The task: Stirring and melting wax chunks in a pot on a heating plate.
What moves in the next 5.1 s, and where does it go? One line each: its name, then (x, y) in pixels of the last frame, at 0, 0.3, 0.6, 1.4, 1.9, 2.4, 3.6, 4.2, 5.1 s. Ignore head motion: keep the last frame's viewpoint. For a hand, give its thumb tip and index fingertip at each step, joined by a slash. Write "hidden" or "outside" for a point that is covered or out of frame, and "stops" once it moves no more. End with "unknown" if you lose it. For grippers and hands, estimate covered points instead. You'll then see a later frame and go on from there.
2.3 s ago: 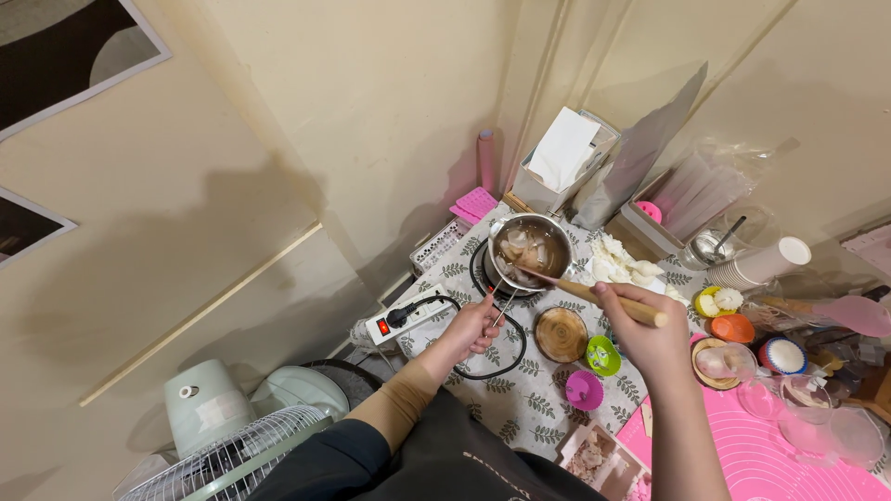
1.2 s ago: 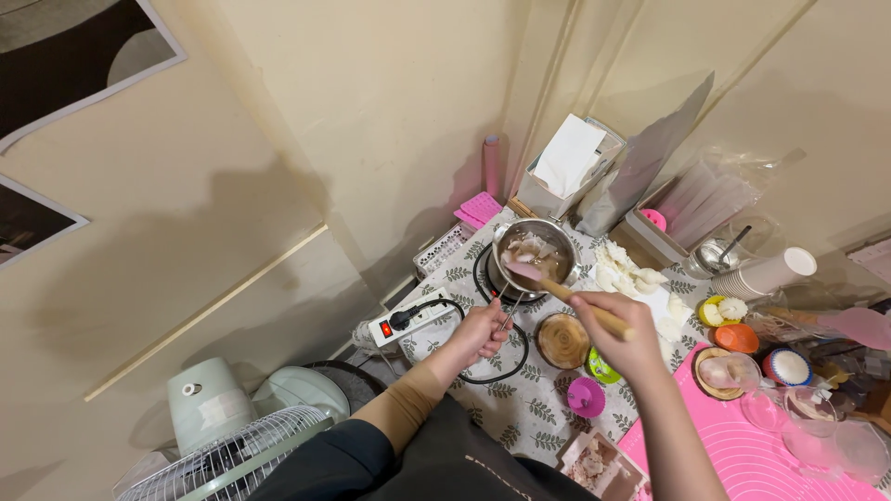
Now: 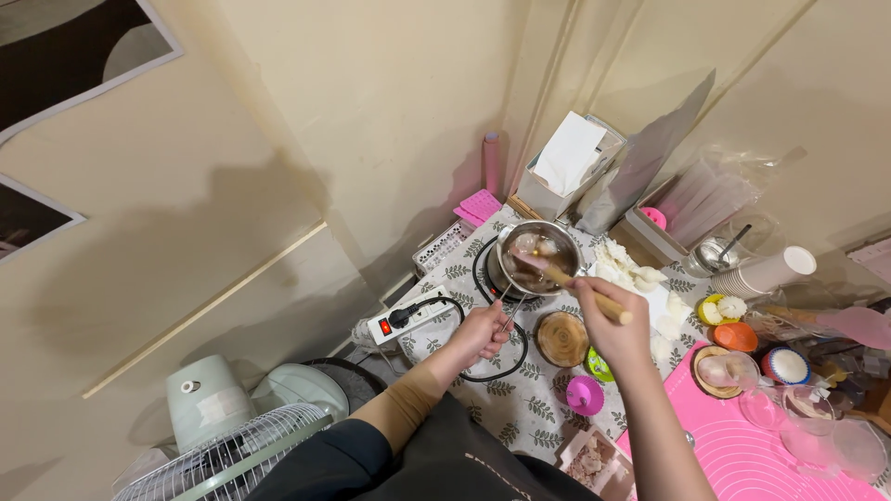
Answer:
pink spatula with wooden handle: (565, 280) (583, 291) (574, 277) (559, 280) (569, 275) (591, 286) (571, 289) (553, 292) (552, 297)
right hand: (580, 286)/(574, 285) (606, 287)/(594, 287) (582, 280)/(580, 278) (571, 281)/(564, 279) (578, 278)/(574, 279) (610, 277)/(598, 281) (585, 286)/(581, 287) (557, 302)/(559, 297) (550, 305)/(552, 297)

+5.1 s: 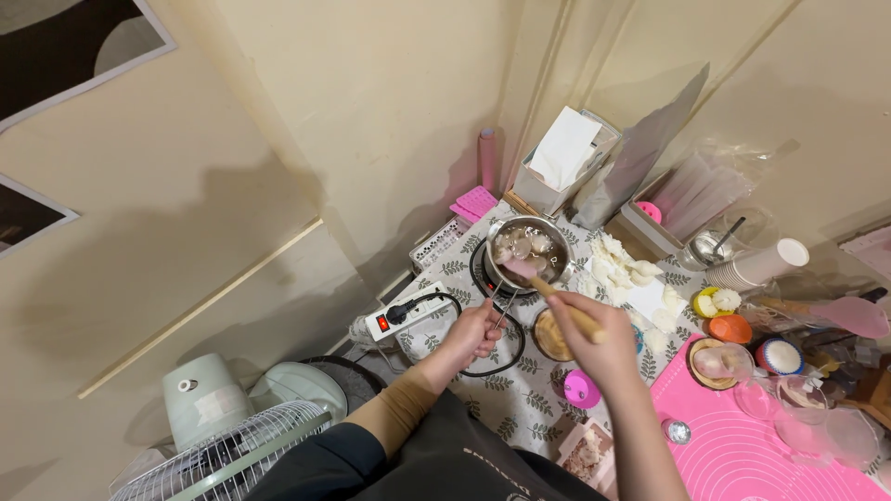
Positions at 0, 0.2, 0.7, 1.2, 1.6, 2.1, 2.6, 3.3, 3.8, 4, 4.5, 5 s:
pink spatula with wooden handle: (550, 294) (575, 295) (573, 289) (555, 285) (584, 296) (564, 308) (575, 289) (587, 290) (565, 293) (573, 300) (562, 285) (564, 300)
right hand: (549, 302)/(551, 294) (588, 292)/(587, 293) (584, 294)/(581, 292) (569, 293)/(566, 284) (619, 305)/(629, 296) (584, 333)/(587, 316) (592, 304)/(599, 299) (614, 305)/(616, 299) (589, 310)/(587, 300) (604, 317)/(602, 303) (583, 300)/(589, 296) (600, 326)/(595, 303)

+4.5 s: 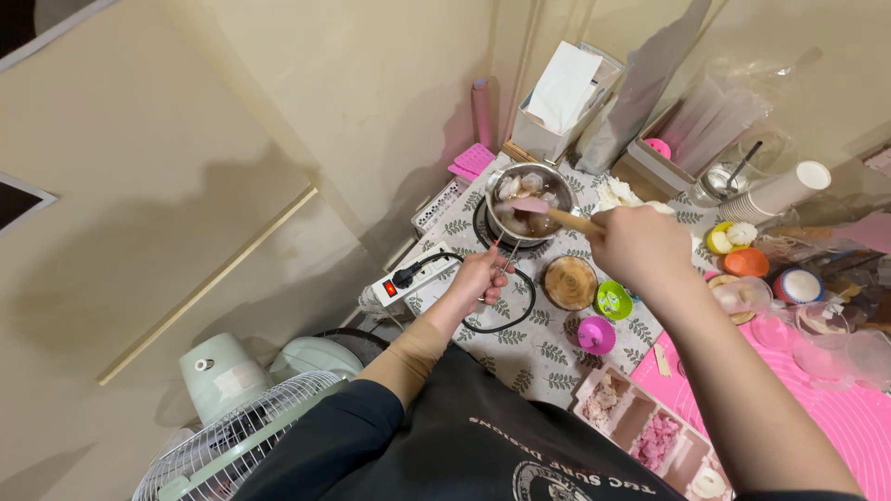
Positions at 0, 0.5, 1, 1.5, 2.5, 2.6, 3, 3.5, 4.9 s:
pink spatula with wooden handle: (571, 221) (573, 234) (575, 198) (578, 229) (580, 216) (565, 213) (575, 237) (556, 222) (575, 237)
right hand: (594, 234)/(600, 231) (614, 257)/(607, 235) (610, 214)/(615, 203) (610, 239)/(608, 225) (606, 233)/(603, 221) (588, 231)/(588, 222) (610, 254)/(604, 239) (581, 237)/(579, 228) (598, 247)/(597, 240)

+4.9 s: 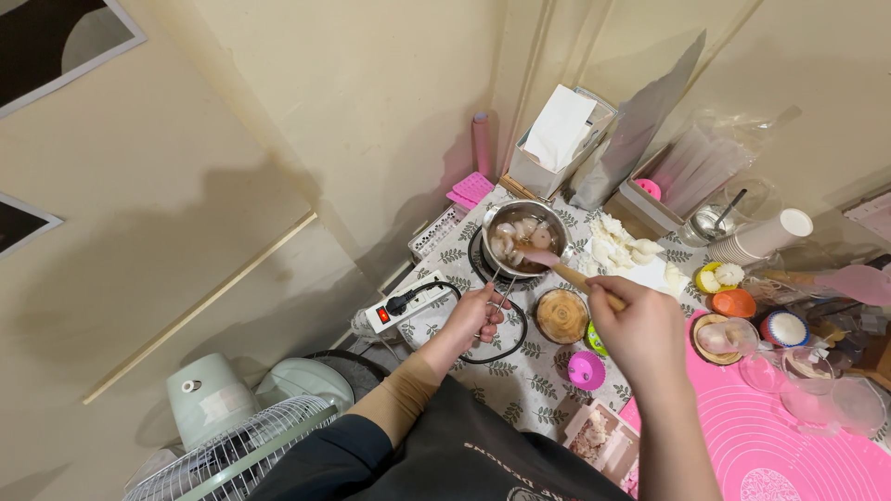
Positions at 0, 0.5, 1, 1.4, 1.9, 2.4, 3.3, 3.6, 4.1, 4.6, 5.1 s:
pink spatula with wooden handle: (574, 278) (562, 282) (575, 269) (560, 273) (575, 260) (575, 272) (581, 266) (574, 251) (581, 266) (555, 257) (579, 254)
right hand: (595, 289)/(595, 282) (593, 292)/(588, 285) (599, 283)/(596, 280) (591, 298)/(589, 285) (605, 280)/(606, 281) (605, 287)/(593, 277) (612, 276)/(600, 268) (605, 266)/(608, 263) (612, 276)/(599, 266) (581, 268)/(578, 262) (604, 268)/(609, 265)

